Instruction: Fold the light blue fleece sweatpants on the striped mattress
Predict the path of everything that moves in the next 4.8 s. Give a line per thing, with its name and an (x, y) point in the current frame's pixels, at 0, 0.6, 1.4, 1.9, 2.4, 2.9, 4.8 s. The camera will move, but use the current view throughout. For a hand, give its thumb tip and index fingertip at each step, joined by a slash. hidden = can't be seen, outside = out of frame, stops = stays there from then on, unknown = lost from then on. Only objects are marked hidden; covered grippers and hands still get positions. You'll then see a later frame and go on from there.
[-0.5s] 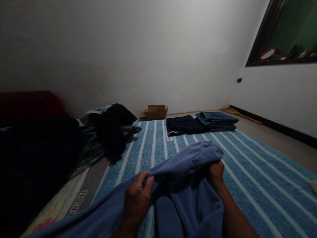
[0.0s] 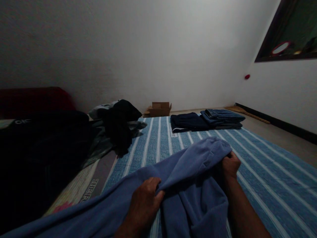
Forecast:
light blue fleece sweatpants: (176, 182) (176, 183) (175, 182) (185, 189) (188, 188) (177, 161) (188, 158)
left hand: (159, 191)/(162, 184) (157, 190)/(154, 187) (144, 177)/(140, 182) (181, 230)/(186, 202) unknown
right hand: (222, 153)/(220, 151) (223, 145)/(224, 146) (215, 151)/(214, 148) (211, 151)/(216, 151) (216, 147)/(220, 150) (224, 147)/(225, 149) (230, 151)/(225, 140)

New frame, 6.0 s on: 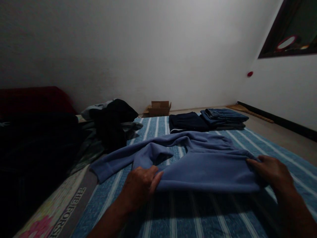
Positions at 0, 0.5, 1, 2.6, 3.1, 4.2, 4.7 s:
light blue fleece sweatpants: (193, 164) (193, 173) (191, 174) (182, 176) stops
left hand: (160, 175)/(157, 177) (152, 190)/(152, 190) (160, 174)/(160, 159) (65, 192)/(62, 194) (46, 209)/(40, 206) outside/(12, 167) (19, 186)/(35, 172)
right hand: (247, 157)/(253, 165) (249, 167)/(258, 178) unknown

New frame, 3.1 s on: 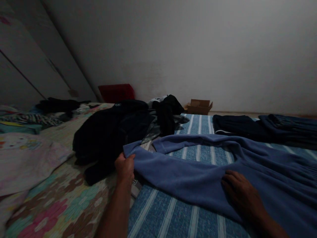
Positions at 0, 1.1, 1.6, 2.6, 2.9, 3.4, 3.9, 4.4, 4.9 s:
left hand: (135, 154)/(131, 151) (120, 128)/(123, 125) (125, 136)/(130, 131) (139, 154)/(140, 154) (134, 145)/(135, 141) (142, 148)/(145, 143) (155, 159)/(156, 154) (154, 159)/(155, 153) (174, 169)/(176, 162)

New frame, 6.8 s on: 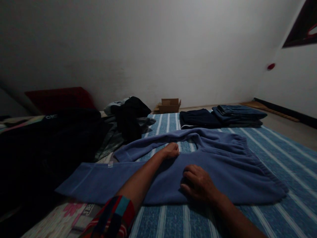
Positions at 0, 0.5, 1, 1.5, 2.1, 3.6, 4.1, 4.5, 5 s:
light blue fleece sweatpants: (191, 162) (191, 163) (192, 165) (192, 166) (193, 167) (190, 168) (190, 169) (190, 162) (190, 162)
left hand: (183, 154)/(181, 152) (179, 159)/(176, 158) (172, 162)/(171, 157) (161, 165)/(155, 164) (153, 163)/(148, 163) (141, 170)/(135, 166) (134, 170)/(130, 168) (129, 169)/(123, 167) (132, 178)/(136, 169)
right hand: (183, 184)/(184, 181) (176, 197)/(174, 197) (177, 200)/(176, 202) (176, 203)/(172, 202) (176, 203)/(170, 207) (144, 202)/(141, 204) (143, 208)/(141, 210) (135, 224)/(132, 203) (130, 232)/(131, 202)

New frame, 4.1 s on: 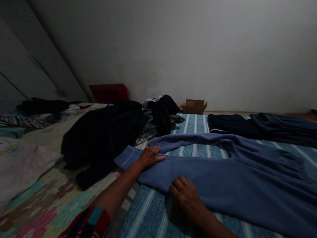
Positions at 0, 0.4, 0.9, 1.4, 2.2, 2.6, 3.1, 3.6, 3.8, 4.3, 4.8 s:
light blue fleece sweatpants: (220, 171) (221, 164) (221, 164) (221, 164) (221, 164) (221, 164) (221, 164) (221, 164) (221, 164) (221, 157) (223, 156)
left hand: (165, 158)/(160, 155) (160, 155)/(155, 152) (163, 164)/(166, 157) (166, 171)/(165, 158) (168, 170)/(170, 159) (168, 166)/(168, 156) (211, 178)/(209, 164) (218, 181)/(212, 166) (244, 186)/(240, 171) (277, 193)/(270, 177) (279, 194)/(269, 176)
right hand: (172, 192)/(171, 194) (167, 203)/(164, 184) (164, 207)/(163, 184) (164, 206)/(163, 183) (194, 186)/(193, 169) unknown

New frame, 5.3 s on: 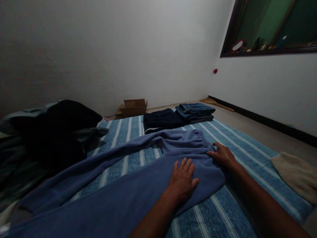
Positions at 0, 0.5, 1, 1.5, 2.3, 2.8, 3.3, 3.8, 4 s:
light blue fleece sweatpants: (158, 165) (159, 166) (159, 179) stops
left hand: (200, 180)/(196, 165) (204, 177)/(201, 164) (207, 182)/(203, 168) (201, 187)/(193, 169) (176, 200)/(165, 179) (166, 197)/(156, 178) (162, 197)/(154, 179) unknown
right hand: (207, 152)/(211, 145) (216, 160)/(216, 153) (204, 166)/(201, 161) (201, 176)/(197, 169) unknown

